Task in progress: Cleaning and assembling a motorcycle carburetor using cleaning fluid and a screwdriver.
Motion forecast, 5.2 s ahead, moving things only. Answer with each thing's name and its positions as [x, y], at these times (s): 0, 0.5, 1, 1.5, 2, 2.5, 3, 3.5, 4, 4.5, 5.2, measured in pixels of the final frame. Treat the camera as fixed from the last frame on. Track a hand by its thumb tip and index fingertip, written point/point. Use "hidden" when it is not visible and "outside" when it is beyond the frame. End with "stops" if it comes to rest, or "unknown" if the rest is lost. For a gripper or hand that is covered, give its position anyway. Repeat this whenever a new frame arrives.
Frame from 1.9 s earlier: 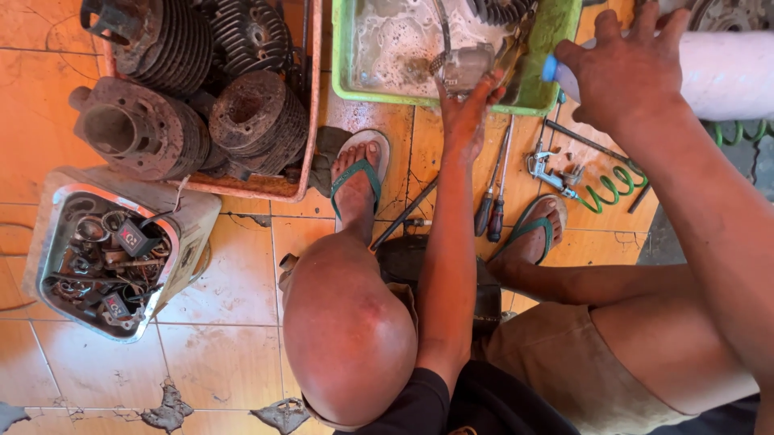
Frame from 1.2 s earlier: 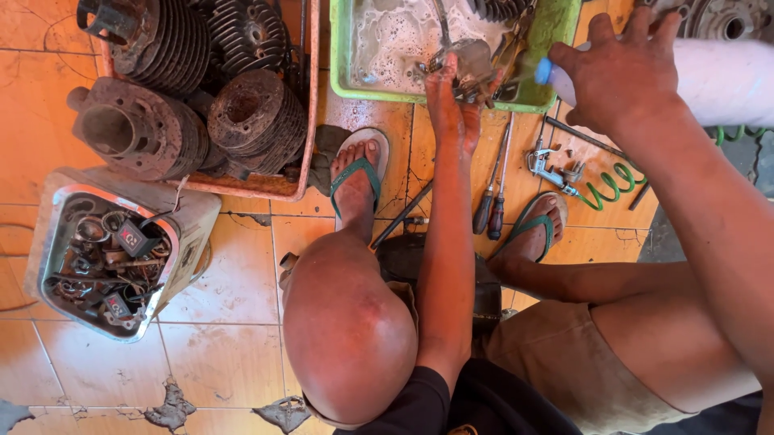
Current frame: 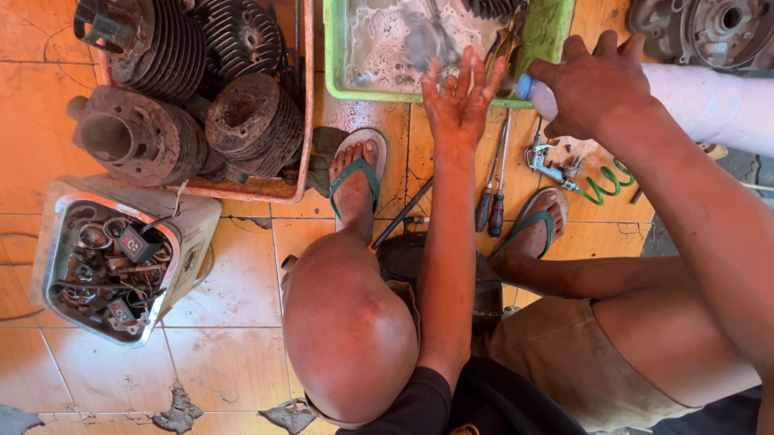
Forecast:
grey metal carburetor: [428, 42] [424, 22] [412, 20] [410, 26] [468, 66] [481, 70] [469, 56] [451, 59] [448, 57] [444, 68] [459, 78]
white plastic bottle with blue cap: [683, 104] [669, 99] [639, 91] [649, 81] [739, 101] [601, 151] [597, 40] [592, 6] [612, 29] [619, 47] [654, 65]
air blow gun with green coiled hose: [550, 167] [550, 167] [550, 167] [550, 167] [550, 167] [550, 167] [550, 167] [550, 167] [550, 167] [550, 167] [528, 146]
left hand: [433, 67]/[444, 67] [439, 62]/[441, 69] [442, 24]/[394, 4] [424, 18]/[397, 2] [462, 44]/[450, 42] [460, 42]/[462, 35] [443, 34]/[455, 31] [429, 44]/[432, 42] [424, 41]/[430, 39] [420, 48]/[432, 46] [446, 44]/[449, 55]
right hand: [558, 134]/[540, 72] [543, 106]/[546, 47] [514, 71]/[507, 33] [528, 73]/[519, 47] [579, 75]/[571, 44] [549, 121]/[580, 38] [555, 32]/outside [565, 6]/outside [553, 43]/outside [555, 44]/outside [527, 148]/[538, 116]

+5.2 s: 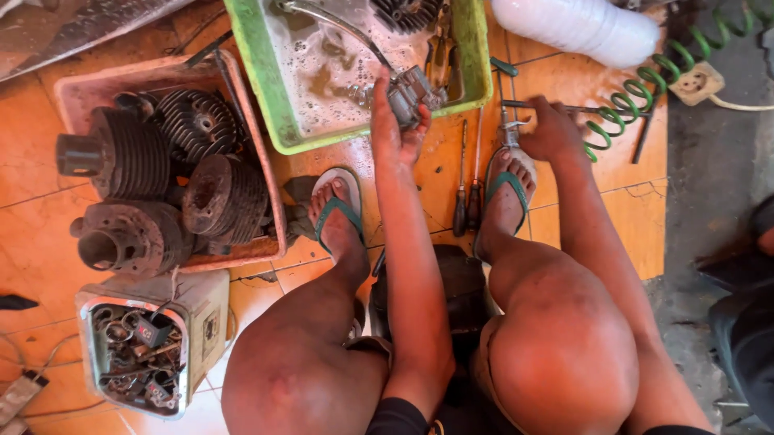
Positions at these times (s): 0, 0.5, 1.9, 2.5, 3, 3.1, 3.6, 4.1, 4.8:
grey metal carburetor: [410, 95] [407, 88] outside outside outside outside outside outside outside
air blow gun with green coiled hose: [522, 138] [537, 157] outside outside outside outside outside outside outside
left hand: [383, 70]/[400, 76] [376, 72]/[410, 68] outside outside outside outside outside outside outside
right hand: [525, 139]/[529, 103] [532, 164]/[534, 141] outside outside outside outside outside outside outside/[498, 10]

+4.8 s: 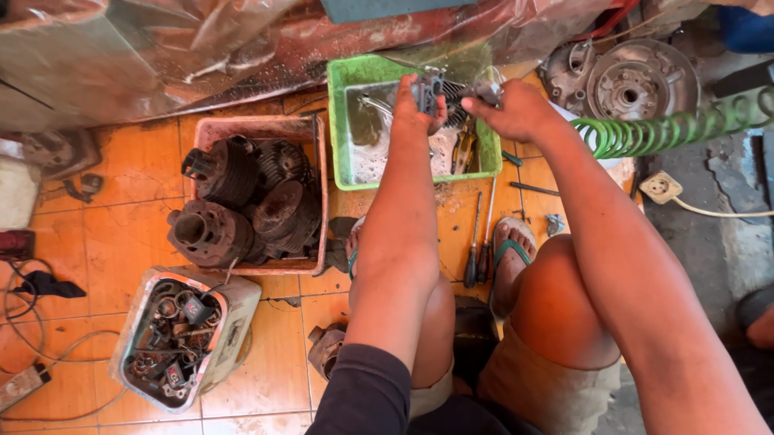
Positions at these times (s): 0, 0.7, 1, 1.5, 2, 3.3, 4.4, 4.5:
grey metal carburetor: [427, 93] [425, 91] [424, 91] [424, 88] [422, 84] [406, 69] [418, 64] [419, 63]
air blow gun with green coiled hose: [486, 94] [482, 98] [481, 97] [480, 97] [478, 105] [481, 103] [465, 98] [464, 98]
left hand: [412, 73]/[425, 87] [407, 77]/[425, 86] [407, 78]/[425, 87] [406, 75]/[430, 82] [401, 72]/[423, 78] [380, 66]/[405, 49] [394, 57]/[413, 41] [395, 58]/[416, 44]
right hand: [465, 105]/[507, 121] [463, 110]/[502, 120] [464, 110]/[502, 119] [463, 111]/[503, 118] [465, 117]/[485, 124] [460, 116]/[474, 107] [453, 104]/[457, 85] [450, 105]/[454, 84]

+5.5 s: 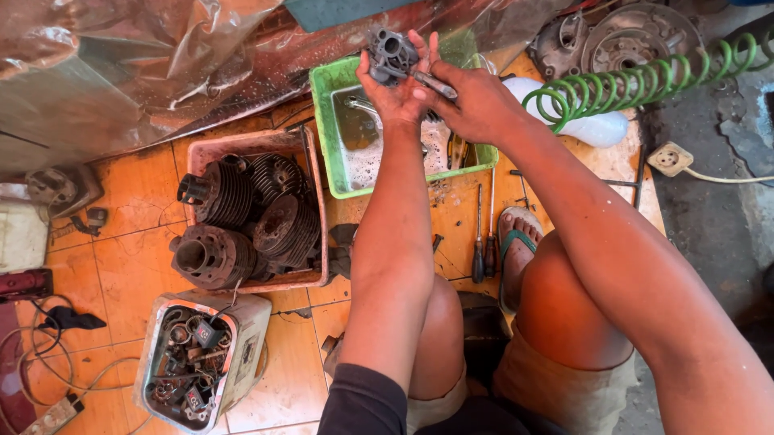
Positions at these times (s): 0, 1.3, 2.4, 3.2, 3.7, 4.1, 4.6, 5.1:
air blow gun with green coiled hose: [439, 87] [435, 93] [442, 101] [444, 101] [441, 104] stops
left hand: [365, 54]/[387, 36] [366, 63]/[388, 43] [364, 64]/[386, 47] [364, 68]/[388, 44] stops
right hand: [422, 97]/[426, 74] [421, 103]/[422, 85] [425, 112]/[437, 102] [428, 110]/[433, 96] [424, 114]/[438, 104] stops

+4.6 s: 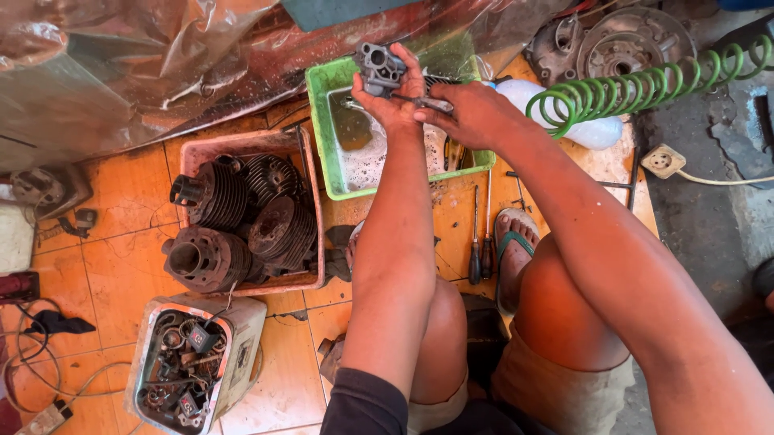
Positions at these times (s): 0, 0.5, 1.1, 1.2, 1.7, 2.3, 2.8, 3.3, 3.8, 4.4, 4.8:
grey metal carburetor: [380, 68] [381, 68] [381, 67] [382, 67] [379, 66] [379, 66] [378, 67] [381, 60] [371, 54] [383, 42] [386, 42]
air blow gun with green coiled hose: [437, 105] [438, 105] [437, 104] [438, 104] [436, 104] [436, 104] [434, 106] [454, 91] [467, 79] [460, 80] [463, 71]
left hand: [358, 73]/[382, 45] [359, 71]/[380, 46] [359, 69]/[381, 44] [359, 70]/[381, 44] [359, 69]/[380, 43] [357, 69]/[380, 43] [357, 69]/[380, 45] [357, 58]/[381, 47] [349, 47]/[379, 52] [356, 32]/[399, 31] [366, 35]/[402, 28]
right hand: [419, 116]/[439, 108] [420, 117]/[436, 104] [420, 115]/[440, 107] [420, 116]/[438, 103] [419, 117]/[438, 107] [419, 117]/[439, 108] [416, 118]/[434, 108] [435, 102]/[451, 96] [446, 90]/[463, 80] [439, 91]/[466, 86] [438, 81]/[467, 81]

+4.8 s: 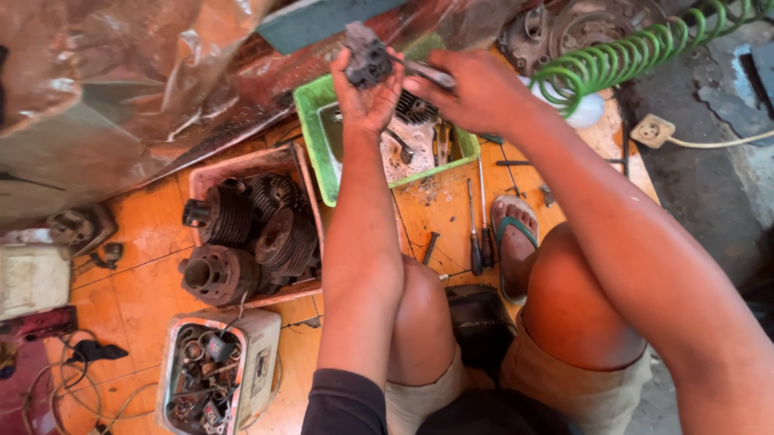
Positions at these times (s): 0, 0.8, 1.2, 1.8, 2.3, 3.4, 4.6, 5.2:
grey metal carburetor: [365, 57] [384, 136] [373, 187] [428, 191] [440, 175] [434, 192] [418, 198] [420, 193]
air blow gun with green coiled hose: [433, 75] [492, 210] [480, 289] [466, 261] [488, 238] [483, 268] [456, 270] [469, 272]
left hand: [345, 52]/[380, 42] [383, 133]/[371, 119] [340, 194]/[358, 182] [391, 191]/[421, 184] [444, 176]/[447, 186] [408, 198]/[415, 172] [398, 198]/[404, 194] [405, 200]/[404, 191]
right hand: [410, 87]/[439, 84] [490, 226]/[481, 204] [485, 303]/[471, 295] [469, 266]/[459, 269] [490, 241]/[483, 244] [488, 279]/[474, 271] [451, 269]/[454, 275] [467, 275]/[465, 278]

